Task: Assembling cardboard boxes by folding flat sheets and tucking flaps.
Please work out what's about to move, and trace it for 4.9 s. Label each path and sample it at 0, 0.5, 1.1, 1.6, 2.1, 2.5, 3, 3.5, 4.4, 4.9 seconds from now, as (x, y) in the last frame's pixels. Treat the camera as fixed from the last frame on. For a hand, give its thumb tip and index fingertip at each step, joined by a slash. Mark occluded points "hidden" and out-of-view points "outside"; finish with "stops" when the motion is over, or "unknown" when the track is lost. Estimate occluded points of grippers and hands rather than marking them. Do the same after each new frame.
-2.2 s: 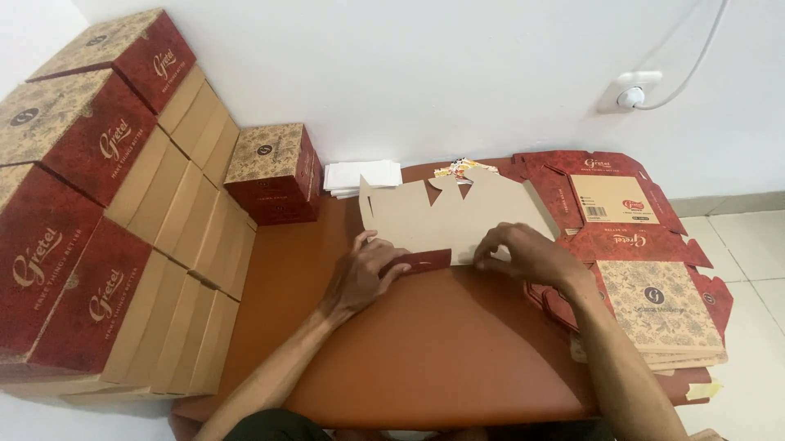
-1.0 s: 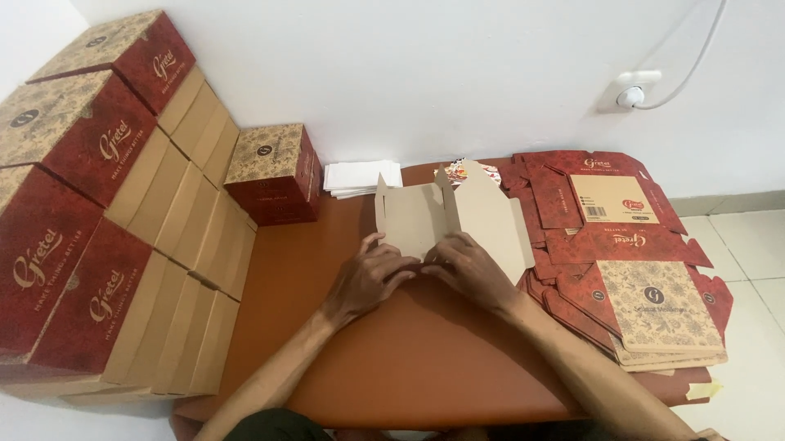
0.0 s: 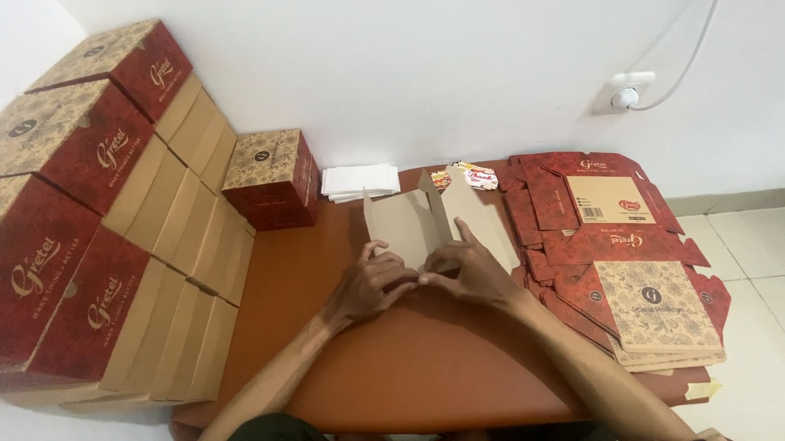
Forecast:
red and tan cardboard box: (423, 228) (435, 273) (433, 271) (440, 257) (405, 246) (401, 247) (398, 238) (392, 238) stops
left hand: (414, 285)/(416, 279) (370, 271)/(377, 274) (324, 230)/(354, 220) (414, 320)/(439, 281) (391, 279)/(377, 252) (376, 283)/(375, 251) (386, 291)/(390, 263) (398, 284)/(395, 282) (399, 279)/(390, 274) (398, 276)/(399, 268)
right hand: (420, 282)/(427, 274) (474, 210)/(460, 213) (474, 225)/(481, 220) (499, 224)/(480, 218) (463, 245)/(460, 254) (444, 307)/(446, 268) (449, 247)/(454, 245) (454, 254)/(449, 252) (429, 273)/(419, 263) (436, 287)/(421, 261)

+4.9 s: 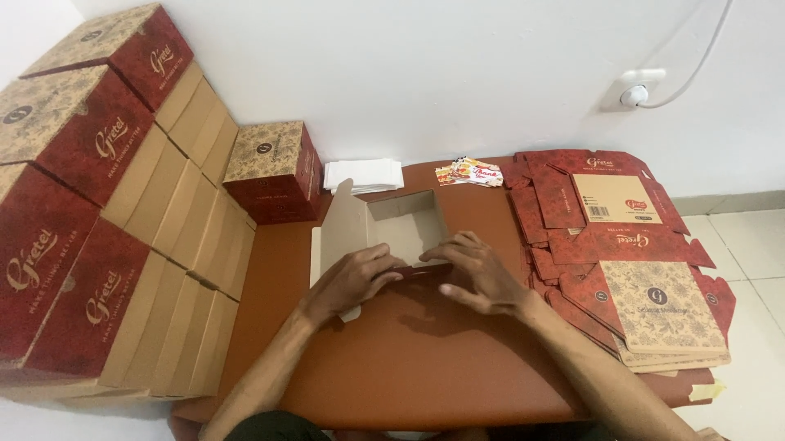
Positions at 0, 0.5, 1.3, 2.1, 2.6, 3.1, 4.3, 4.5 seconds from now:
red and tan cardboard box: (395, 235) (390, 240) (393, 241) (417, 272) (418, 271) (428, 253) (421, 247) (422, 245)
left hand: (400, 273)/(402, 266) (393, 275)/(395, 268) (402, 279)/(407, 274) (373, 287)/(381, 300) (340, 219)/(320, 215) (350, 227)/(346, 208) (386, 254)/(384, 220) (385, 260)/(387, 226)
right hand: (440, 286)/(425, 259) (434, 275)/(441, 269) (423, 274)/(431, 267) (488, 213)/(479, 212) (477, 214)/(472, 205) (490, 212)/(505, 188) (461, 237)/(462, 201) (462, 242)/(459, 211)

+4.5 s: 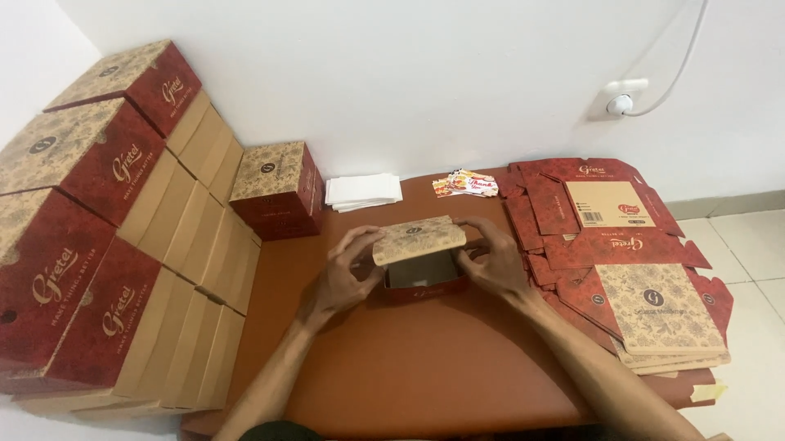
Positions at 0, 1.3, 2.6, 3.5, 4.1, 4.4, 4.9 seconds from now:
left hand: (385, 270)/(385, 237) (397, 289)/(412, 270) (401, 290)/(412, 275) (398, 309)/(390, 235) stops
right hand: (460, 250)/(455, 221) (442, 276)/(428, 261) (432, 285)/(430, 269) (440, 270)/(433, 263) (435, 269)/(432, 262) stops

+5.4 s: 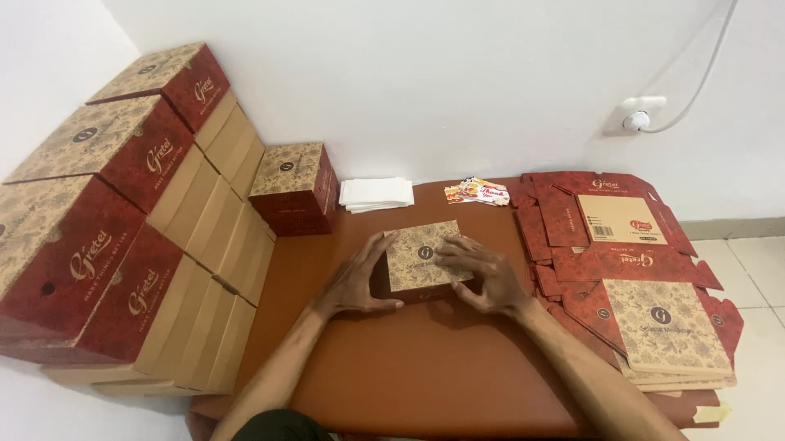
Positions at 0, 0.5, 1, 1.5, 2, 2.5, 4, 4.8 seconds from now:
red and tan cardboard box: (423, 260) (415, 249) (412, 245) (411, 243) (273, 59) (134, 35) (284, 136) (280, 154)
left hand: (403, 313)/(398, 233) (403, 300)/(387, 223) (403, 297)/(382, 222) (405, 292)/(384, 222) (298, 116)/(209, 76) (162, 47)/(51, 14) (318, 171)/(288, 156) (386, 252)/(379, 215)
right hand: (449, 284)/(439, 266) (445, 264)/(441, 252) (456, 255)/(443, 243) (454, 268)/(460, 211) (451, 268)/(460, 216) (448, 267)/(453, 217) (454, 270)/(449, 221) (479, 236)/(489, 223)

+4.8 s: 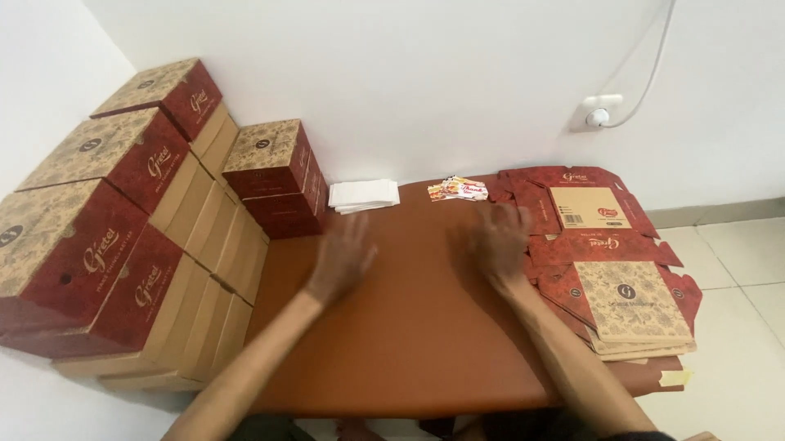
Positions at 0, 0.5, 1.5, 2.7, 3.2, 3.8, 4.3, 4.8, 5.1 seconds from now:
flat die-cut cardboard box sheet: (602, 244) (602, 244) (597, 237) (586, 235) (586, 225) (593, 186) (455, 233) (432, 251) (423, 258)
left hand: (373, 248)/(365, 214) (378, 267)/(368, 247) (379, 265)/(366, 241) (378, 265)/(366, 241) (377, 264)/(366, 241) (377, 266)/(366, 238) (362, 246)/(360, 234) (383, 250)/(371, 223) (379, 250)/(383, 256)
right hand: (458, 228)/(466, 216) (512, 229)/(545, 221) (528, 226)/(549, 210) (549, 204)/(546, 206) (551, 189)/(551, 181) (608, 135)/(594, 112) (485, 202)/(490, 188) (457, 222)/(460, 209) (453, 224)/(454, 216)

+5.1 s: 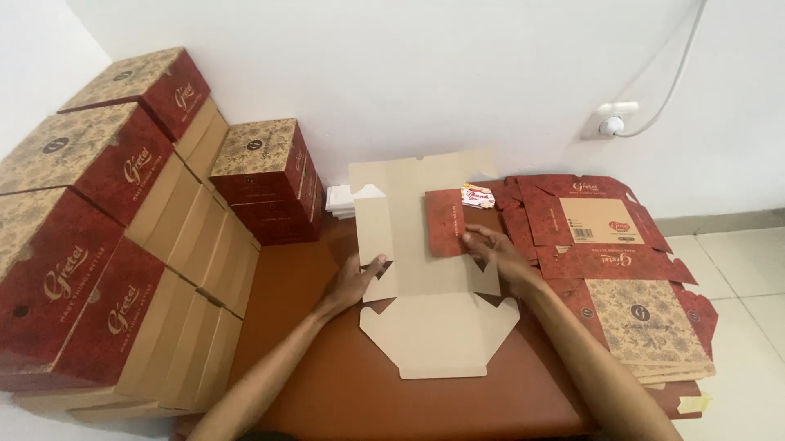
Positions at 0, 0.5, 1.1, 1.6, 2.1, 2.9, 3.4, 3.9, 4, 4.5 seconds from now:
flat die-cut cardboard box sheet: (429, 272) (440, 286) (424, 270) (414, 260) (408, 261) (411, 259) stops
left hand: (381, 260)/(384, 266) (391, 273)/(387, 297) (378, 268)/(370, 244) (370, 264)/(346, 231) (368, 271)/(362, 253) (388, 288)/(402, 261) (380, 295)/(383, 283) (389, 363)/(414, 296) (389, 363)/(413, 298) (397, 353)/(411, 298)
right hand: (461, 235)/(460, 225) (427, 264)/(482, 207) (472, 235)/(476, 232) (466, 256)/(484, 210) (438, 276)/(434, 262) (444, 273)/(429, 243) (464, 276)/(454, 266) (480, 296)/(459, 275) (474, 283)/(463, 265) (477, 281)/(472, 273)

